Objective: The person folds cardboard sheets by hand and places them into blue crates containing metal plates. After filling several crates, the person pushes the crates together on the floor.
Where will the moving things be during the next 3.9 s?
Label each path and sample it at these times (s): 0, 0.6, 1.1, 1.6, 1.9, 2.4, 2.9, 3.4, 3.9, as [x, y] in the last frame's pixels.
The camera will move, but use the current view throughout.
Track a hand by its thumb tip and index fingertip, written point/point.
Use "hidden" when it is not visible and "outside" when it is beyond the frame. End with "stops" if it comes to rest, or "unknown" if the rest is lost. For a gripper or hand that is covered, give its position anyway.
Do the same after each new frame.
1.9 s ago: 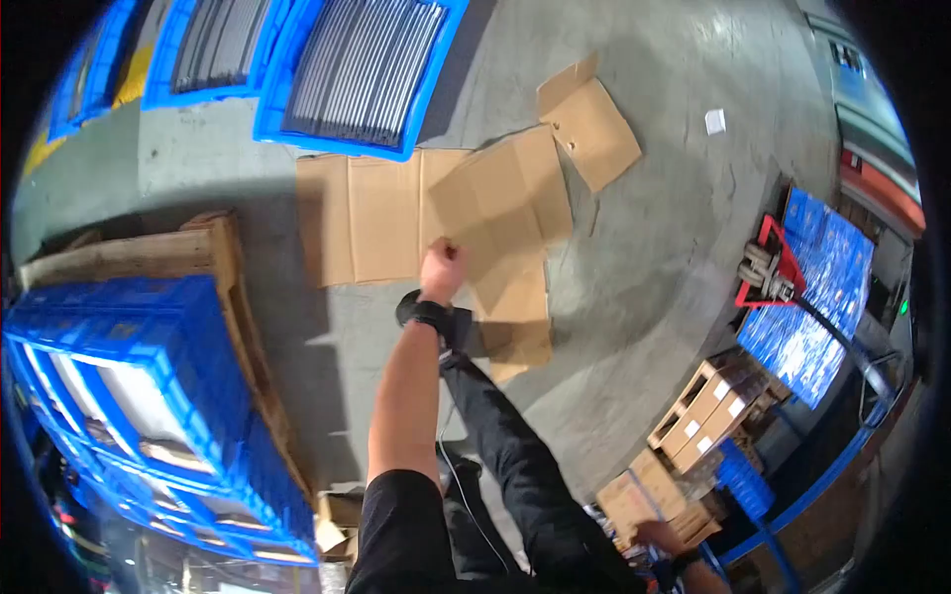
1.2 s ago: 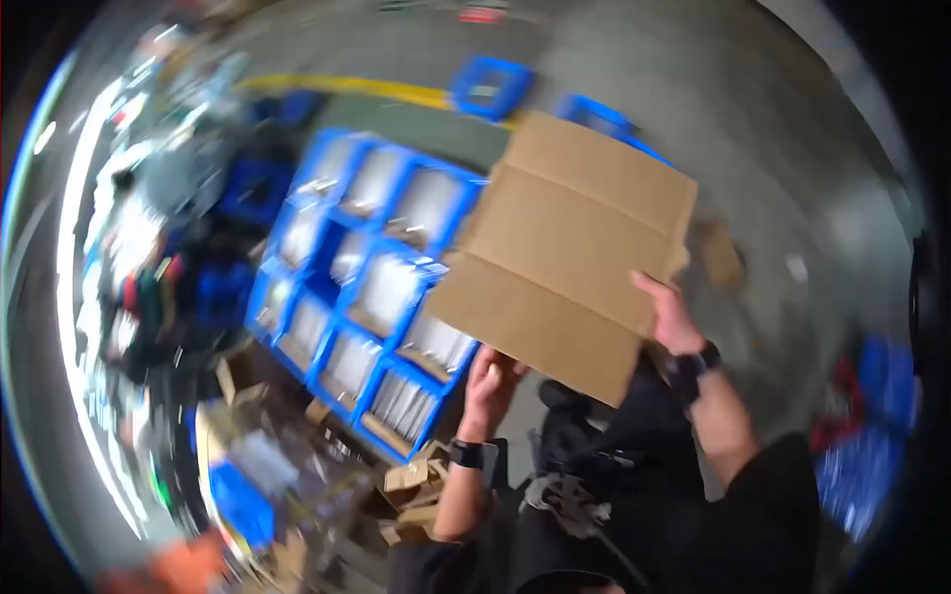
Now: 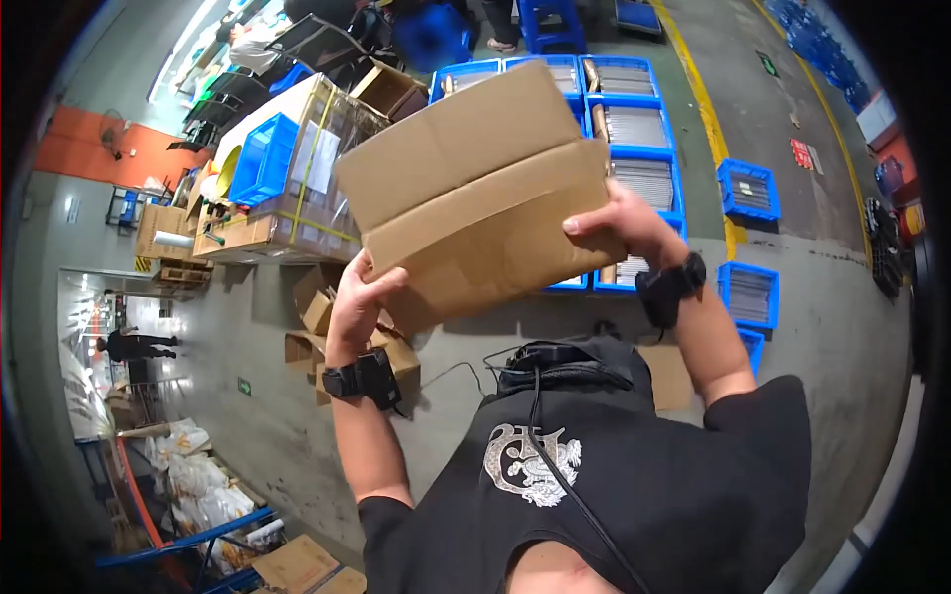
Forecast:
brown cardboard sheet: [478, 200] [467, 218] [468, 284] [500, 321] [475, 323] [440, 270] [453, 306] [471, 329] [469, 295]
left hand: [400, 267]/[396, 241] [457, 315]/[460, 299] [448, 249]/[430, 160] [476, 274]/[478, 252] [427, 255]/[433, 236] [462, 254]/[469, 200] [449, 309]/[457, 264] [485, 305]/[474, 273] [478, 283]/[452, 252]
right hand: [569, 224]/[555, 189] [508, 192]/[500, 177] [478, 272]/[469, 252] [495, 237]/[481, 240] [480, 253]/[464, 257] [483, 240]/[465, 239] [486, 285]/[479, 286] [502, 292]/[479, 291] [513, 233]/[468, 276]

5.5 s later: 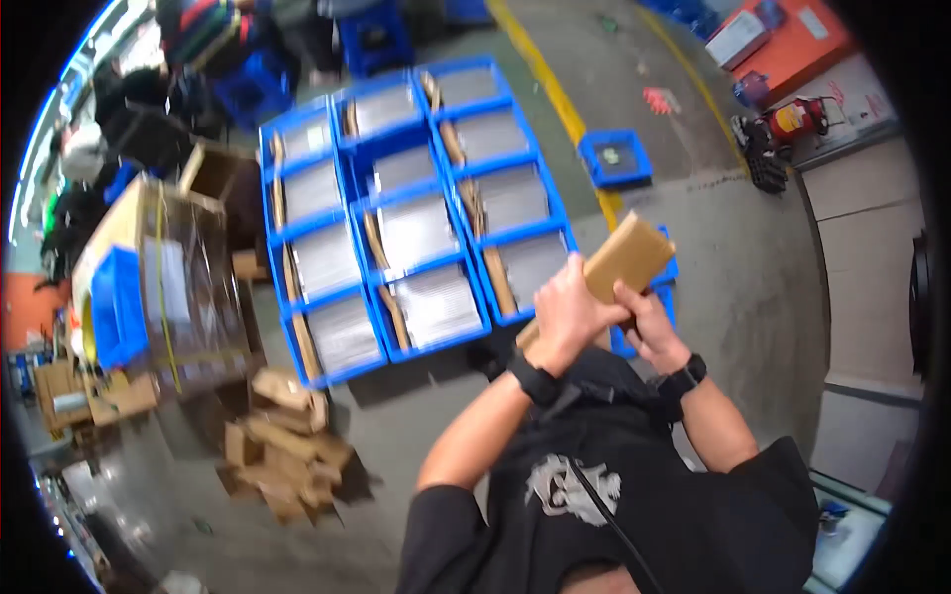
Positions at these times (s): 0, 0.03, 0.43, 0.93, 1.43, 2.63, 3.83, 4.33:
brown cardboard sheet: [602, 279] [602, 274] [642, 253] [698, 223] [737, 213] [652, 14] [492, 32] [465, 64]
left hand: [627, 299]/[587, 268] [625, 295]/[585, 265] [653, 275]/[628, 239] [712, 246]/[690, 230] [747, 238]/[727, 224] [663, 42]/[630, 23] [487, 40]/[492, 53] [459, 72]/[464, 85]
right hand: [613, 283]/[604, 268] [613, 278]/[603, 264] [661, 236]/[644, 225] [716, 204]/[696, 202] [753, 191]/[731, 198] [656, 23]/[662, 15] [525, 43]/[499, 48] [475, 61]/[463, 75]

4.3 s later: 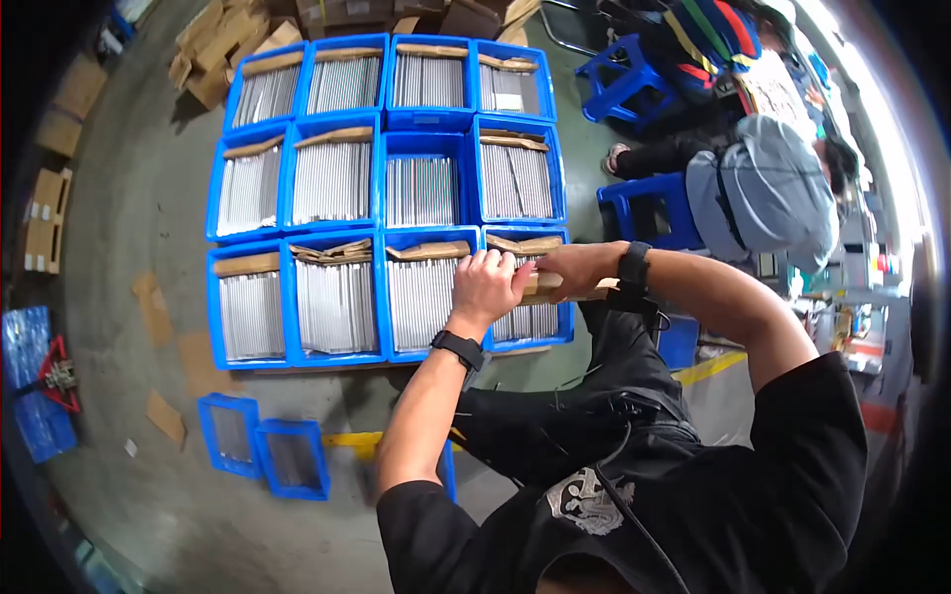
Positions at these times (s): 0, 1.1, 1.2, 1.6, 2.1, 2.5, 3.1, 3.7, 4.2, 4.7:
brown cardboard sheet: [542, 282] [414, 146] [421, 139] [425, 146] [427, 145] [423, 147] [423, 143] [422, 147] stops
left hand: [525, 266]/[502, 271] [402, 151]/[400, 141] [405, 148]/[405, 139] [396, 155]/[399, 148] [394, 156]/[397, 149] [394, 152]/[397, 148] [395, 152]/[398, 147] [397, 151]/[399, 148] [399, 152]/[401, 149] [399, 162]/[398, 162]
right hand: [547, 301]/[530, 279] [428, 165]/[423, 155] [430, 162]/[426, 152] [420, 160]/[418, 149] [420, 165]/[415, 152] [432, 161]/[434, 149] stops

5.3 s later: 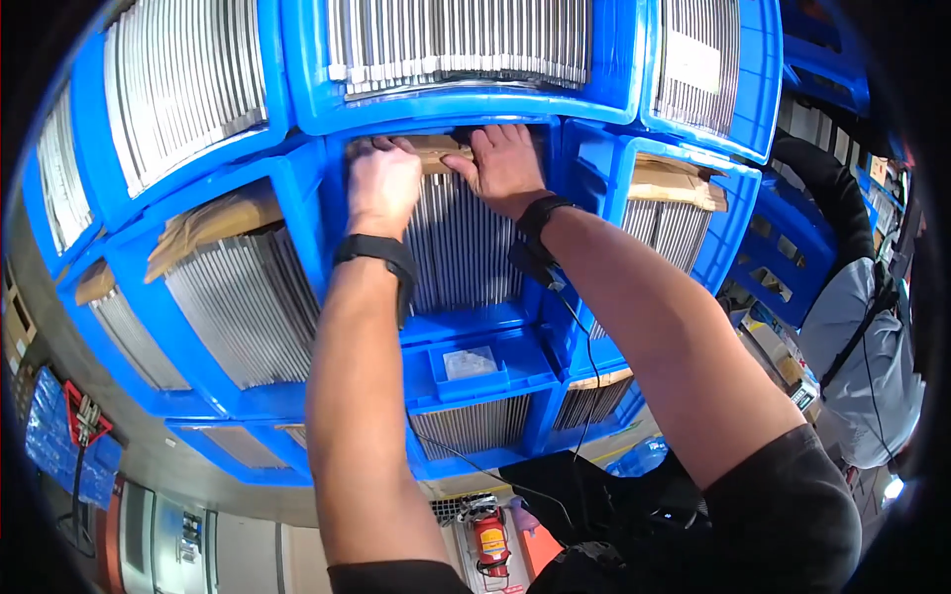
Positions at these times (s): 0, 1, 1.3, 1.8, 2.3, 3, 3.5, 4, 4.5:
brown cardboard sheet: [438, 151] [429, 166] [424, 211] [424, 211] [424, 211] hidden hidden hidden hidden
blue crate of metal plates: [470, 425] [470, 425] [470, 425] [476, 403] [469, 358] [476, 259] [474, 231] [468, 257] [461, 257]
left hand: [408, 161]/[389, 142] [454, 186]/[421, 130] [467, 454]/[468, 450] [453, 460]/[453, 428] [450, 422]/[452, 390] [451, 352]/[451, 329] [453, 340]/[445, 325] [429, 367]/[440, 337] [463, 325]/[468, 311]
right hand: [447, 155]/[475, 138] [447, 147]/[464, 137] [458, 277]/[475, 243] [489, 346]/[481, 322] [487, 266]/[474, 236] [470, 127]/[475, 106] [559, 281]/[560, 233] [566, 296]/[548, 260] [583, 260]/[550, 231]

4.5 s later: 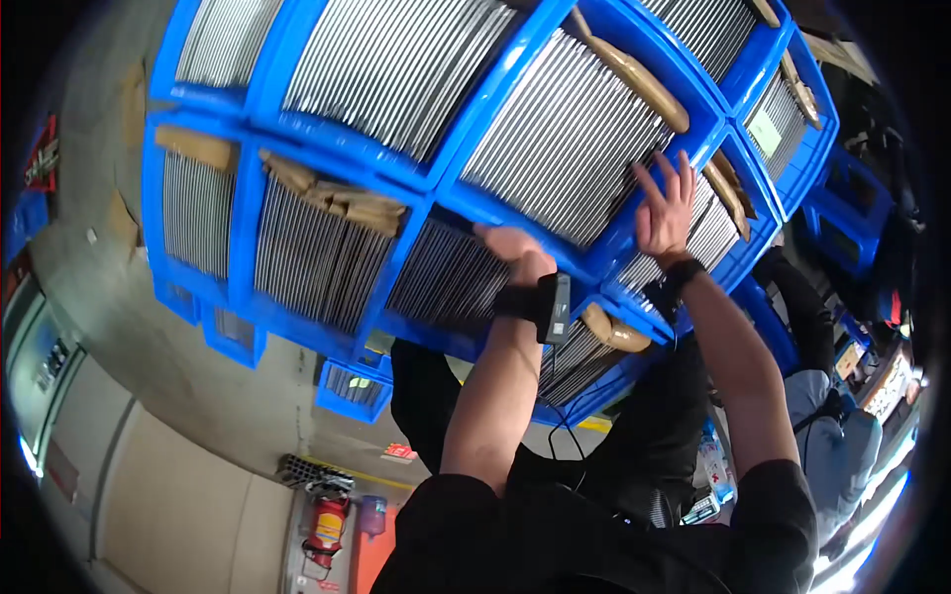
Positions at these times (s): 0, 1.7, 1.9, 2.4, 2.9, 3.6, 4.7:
brown cardboard sheet with handwritten marking: hidden [182, 177] [182, 177] [191, 173] [107, 168] outside outside
blue crate of metal plates: [572, 134] [621, 172] [621, 172] [621, 172] [621, 172] hidden hidden
left hand: [506, 212]/[505, 214] [218, 271]/[219, 265] [210, 221]/[198, 212] [222, 213]/[209, 193] [104, 214]/[107, 213] unknown
right hand: [646, 206]/[638, 165] [377, 282]/[411, 258] [409, 308]/[442, 294] [477, 344]/[519, 360] [389, 320]/[442, 317] outside outside

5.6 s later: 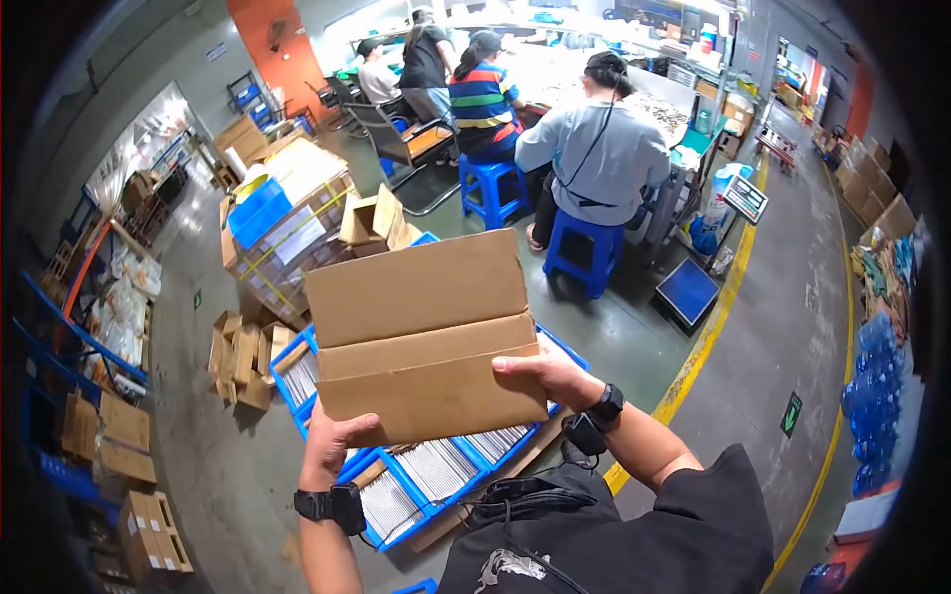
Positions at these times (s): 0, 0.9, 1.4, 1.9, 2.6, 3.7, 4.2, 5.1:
brown cardboard sheet with handwritten marking: [426, 339] [441, 344] [426, 341] [469, 366] [436, 380] [516, 384] [550, 419] [488, 419]
left hand: [379, 420]/[360, 380] [403, 418]/[367, 381] [373, 414]/[359, 391] [412, 439]/[387, 397] [438, 475]/[433, 415] [515, 432]/[508, 375] [541, 419]/[542, 405] [481, 426]/[480, 422]
right hand: [500, 360]/[487, 334] [514, 360]/[499, 336] [515, 367]/[498, 346] [512, 381]/[495, 366] [511, 396]/[488, 371] [520, 418]/[512, 386] [567, 440]/[553, 405] [506, 404]/[500, 400]

